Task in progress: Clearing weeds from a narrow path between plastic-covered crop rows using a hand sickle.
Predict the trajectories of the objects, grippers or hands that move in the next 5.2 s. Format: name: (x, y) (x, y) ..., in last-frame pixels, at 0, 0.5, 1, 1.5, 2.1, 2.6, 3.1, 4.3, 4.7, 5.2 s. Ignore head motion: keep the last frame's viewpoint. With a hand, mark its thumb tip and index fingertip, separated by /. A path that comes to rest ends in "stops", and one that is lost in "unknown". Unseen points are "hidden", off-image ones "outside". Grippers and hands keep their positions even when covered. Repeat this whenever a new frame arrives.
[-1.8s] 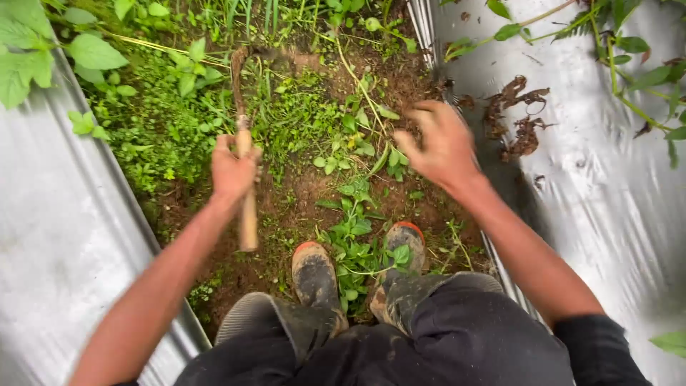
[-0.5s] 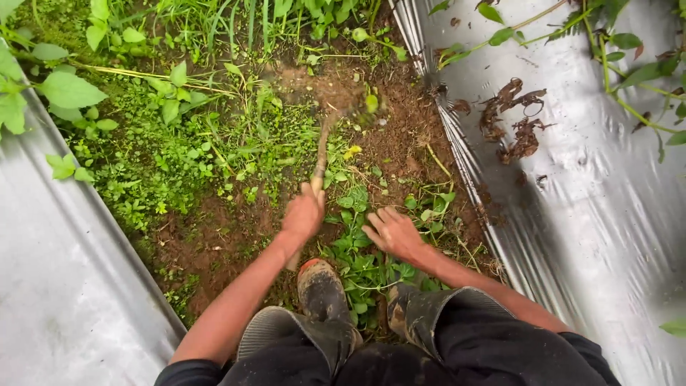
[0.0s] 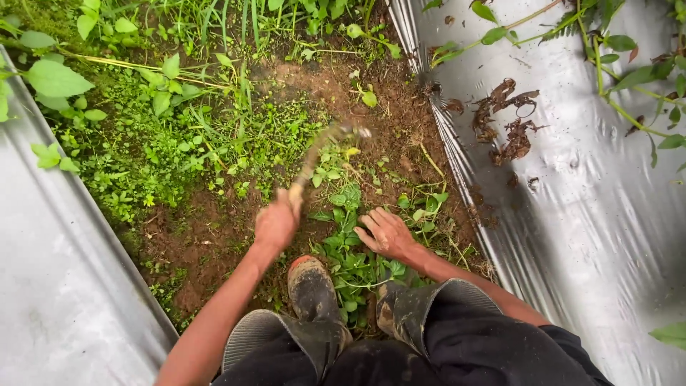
hand sickle with wooden handle: (301, 182) (246, 178) (269, 193) (252, 181) (265, 202) (277, 202) (295, 215) (290, 182) (277, 161) (275, 166)
left hand: (300, 203)/(290, 210) (269, 196)/(257, 205) (277, 213)/(270, 216) (271, 199)/(255, 201) (269, 225)/(265, 231) (288, 226)/(284, 231) (292, 240)/(282, 241) (286, 204)/(280, 207) (277, 181)/(269, 182) (281, 192)/(274, 193)

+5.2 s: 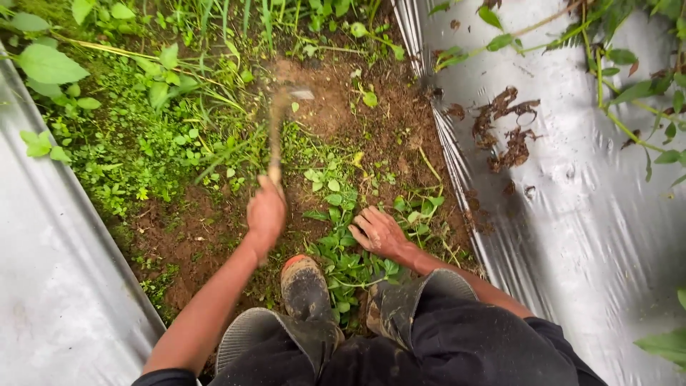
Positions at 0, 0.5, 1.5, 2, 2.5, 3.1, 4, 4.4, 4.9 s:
hand sickle with wooden handle: (274, 163) (276, 166) (279, 185) (307, 210) (258, 190) (253, 188) (300, 152) (274, 135) (274, 134)
left hand: (279, 189)/(272, 190) (276, 189)/(270, 189) (284, 209)/(281, 216) (295, 237)/(288, 232) (263, 221)/(254, 219) (271, 213)/(261, 216) (310, 173)/(302, 182) (282, 152)/(280, 162) (287, 154)/(281, 159)
right hand: (352, 225)/(358, 224) (352, 226)/(360, 226) (352, 226)/(359, 226) (352, 227)/(359, 228) (355, 182)/(346, 172) (367, 187)/(361, 173) (366, 225)/(368, 211) stops

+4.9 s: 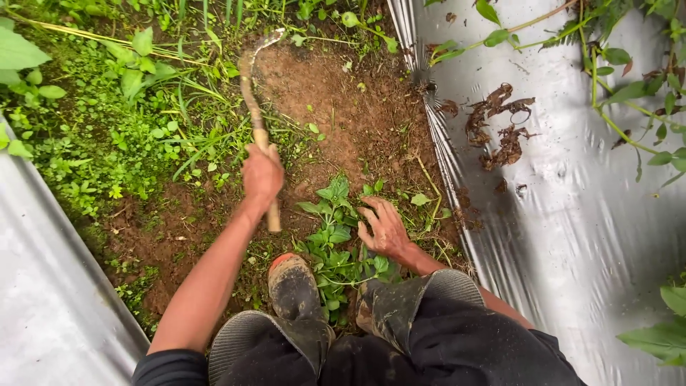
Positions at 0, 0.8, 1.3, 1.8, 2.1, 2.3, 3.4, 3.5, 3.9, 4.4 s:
hand sickle with wooden handle: (259, 128) (268, 154) (276, 145) (314, 168) (297, 148) (319, 178) (323, 204) (336, 221) (277, 169) (204, 217)
left hand: (274, 148)/(267, 153) (270, 180)/(261, 185) (292, 169)/(283, 174) (296, 191)/(287, 191) (307, 174)/(299, 180) (309, 197)/(301, 200) (330, 218)/(320, 219) (326, 243)/(322, 239) (289, 197)/(280, 191) (222, 236)/(209, 230)
right hand: (361, 220)/(358, 209) (361, 219)/(359, 211) (362, 219)/(359, 210) (363, 221)/(360, 212) (362, 222)/(359, 215) (361, 222)/(360, 214) (374, 233)/(378, 217) (386, 238)/(390, 224) (377, 175)/(383, 144) (322, 197)/(324, 181)

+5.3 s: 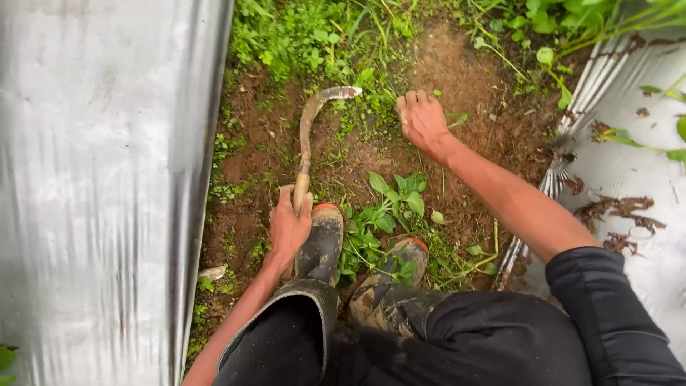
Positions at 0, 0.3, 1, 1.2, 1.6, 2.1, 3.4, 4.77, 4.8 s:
hand sickle with wooden handle: (303, 172) (304, 169) (299, 227) (299, 232) (343, 155) (355, 139) (333, 142) (338, 174) (339, 179)
left hand: (313, 198)/(303, 193) (308, 198)/(299, 192) (296, 259)/(287, 246) (297, 268)/(295, 282) (339, 185)/(332, 200) (350, 168)/(340, 180) (334, 177)/(328, 182) (330, 211)/(319, 213) (328, 216)/(318, 218)
right hand: (406, 115)/(409, 110) (381, 196)/(379, 182) (368, 122)/(344, 118) (394, 100)/(390, 98) (495, 108)/(504, 120) (494, 119)/(503, 107) (501, 124)/(505, 100) (471, 142)/(476, 148) (471, 142)/(477, 148)

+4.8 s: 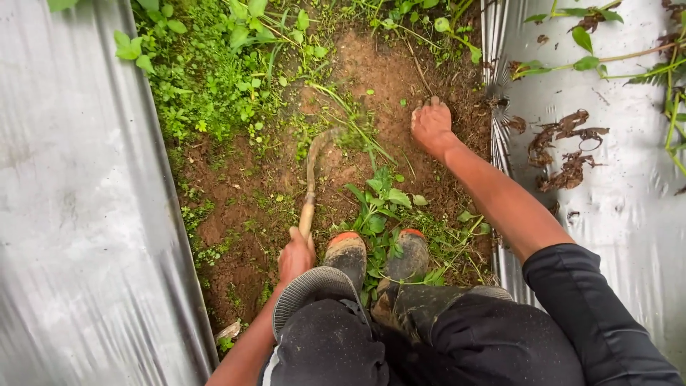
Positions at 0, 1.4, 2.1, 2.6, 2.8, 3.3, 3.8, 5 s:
hand sickle with wooden handle: (309, 200) (284, 182) (314, 207) (291, 199) (322, 211) (281, 168) (284, 152) (288, 148)
left hand: (311, 237)/(304, 242) (298, 211)/(298, 214) (318, 240)/(313, 245) (300, 233)/(298, 239) (317, 246)/(308, 251) (293, 203)/(288, 204) (295, 183)/(296, 190) (295, 180)/(292, 188)
right hand: (419, 120)/(427, 123) (417, 123)/(428, 129) (413, 121)/(425, 128) (417, 123)/(426, 128) (420, 122)/(427, 123) (327, 112)/(330, 81) (350, 108)/(352, 115) (366, 163)/(364, 135)

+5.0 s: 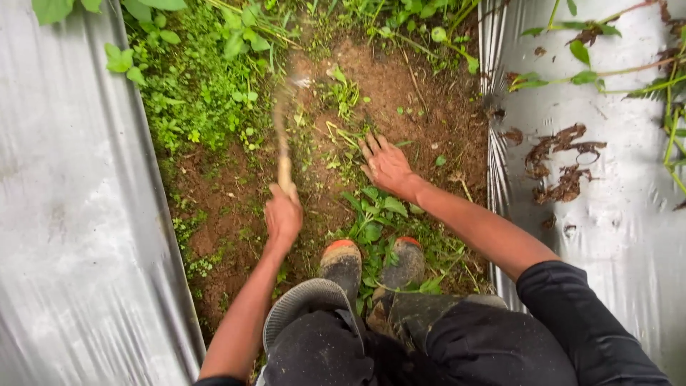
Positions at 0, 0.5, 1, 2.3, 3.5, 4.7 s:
hand sickle with wooden handle: (284, 155) (282, 153) (321, 169) (306, 192) (284, 187) (274, 172)
left hand: (291, 188)/(288, 195) (300, 180)/(298, 185) (328, 205)/(318, 210) (309, 226)/(303, 232) (302, 221)/(294, 218) (285, 192)/(287, 200)
right hand: (363, 170)/(361, 142) (367, 173)/(366, 152) (373, 184)/(372, 169) (374, 188)/(372, 179) (359, 147)/(328, 101) (372, 235)/(368, 208)

